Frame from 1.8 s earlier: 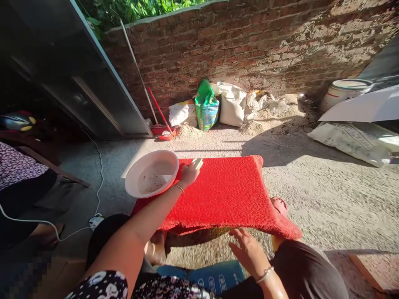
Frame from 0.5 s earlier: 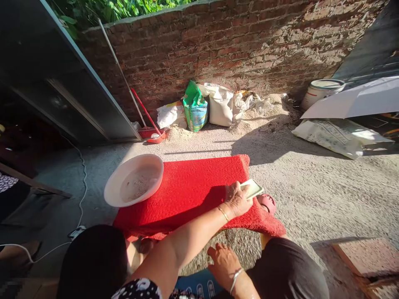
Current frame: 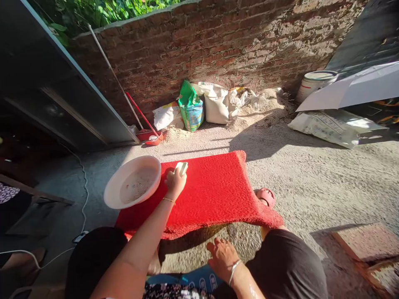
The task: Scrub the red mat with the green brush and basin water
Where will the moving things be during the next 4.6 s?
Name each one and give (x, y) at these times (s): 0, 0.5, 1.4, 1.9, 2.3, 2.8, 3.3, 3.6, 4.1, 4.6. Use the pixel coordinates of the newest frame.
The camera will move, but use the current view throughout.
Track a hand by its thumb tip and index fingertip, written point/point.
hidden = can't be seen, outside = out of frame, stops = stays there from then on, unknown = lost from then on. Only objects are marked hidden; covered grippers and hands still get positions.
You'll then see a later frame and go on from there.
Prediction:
pale green scrub brush: (181, 170) (266, 221) (220, 198) (209, 157) (276, 211) (201, 180) (229, 184) (228, 175) (210, 216) (164, 212)
left hand: (187, 173)/(182, 167) (264, 237)/(262, 216) (215, 205)/(215, 191) (211, 161)/(208, 156) (272, 219)/(271, 204) (204, 188)/(203, 178) (229, 193)/(228, 183) (230, 184)/(227, 174) (209, 232)/(212, 216) (160, 222)/(165, 211)

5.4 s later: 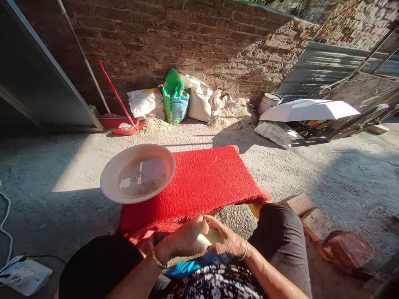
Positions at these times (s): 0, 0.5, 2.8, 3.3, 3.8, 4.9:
pale green scrub brush: (209, 238) (210, 203) (180, 192) (190, 171) (257, 165) (243, 152)
left hand: (203, 248)/(206, 235) (186, 214)/(189, 200) (185, 224)/(189, 210) (185, 222)/(187, 213) (188, 221)/(188, 210) (185, 220)/(187, 215)
right hand: (206, 253)/(201, 219) (209, 211)/(208, 200) (186, 196)/(182, 191) (190, 178)/(191, 172) (250, 166)/(254, 166) (237, 154)/(241, 154)

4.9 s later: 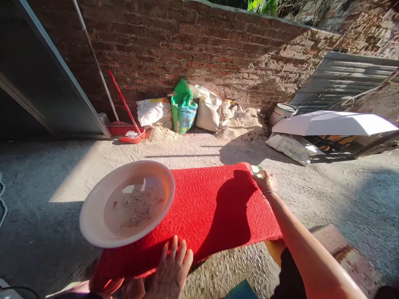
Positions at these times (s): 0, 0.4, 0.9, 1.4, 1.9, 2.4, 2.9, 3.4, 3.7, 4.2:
pale green scrub brush: (258, 172) (228, 175) (227, 190) (225, 210) (232, 209) (231, 206) (233, 203) (191, 239) (213, 227) (210, 214)
right hand: (250, 175)/(255, 174) (227, 183)/(229, 177) unknown

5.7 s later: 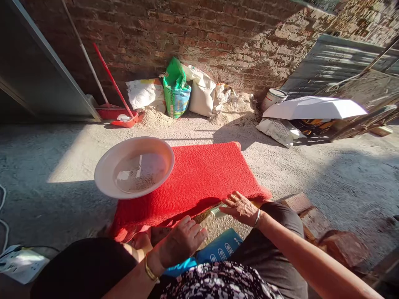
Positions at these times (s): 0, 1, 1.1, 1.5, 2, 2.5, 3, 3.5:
pale green scrub brush: (221, 209) (202, 217) (223, 215) (199, 195) (264, 182) (198, 177) (257, 176) (199, 173)
left hand: (201, 233)/(204, 233) (169, 203)/(171, 202) (168, 203)/(170, 204) (161, 213)/(165, 200) (162, 211)/(165, 201) (174, 213)/(183, 203) (184, 218)/(193, 209) (188, 225)/(193, 225)
right hand: (227, 210)/(218, 210) (209, 220)/(201, 218) (230, 224)/(222, 220) (199, 206)/(197, 197) (260, 186)/(263, 183) (198, 185)/(199, 177) (252, 178)/(255, 178) (199, 182)/(199, 174)

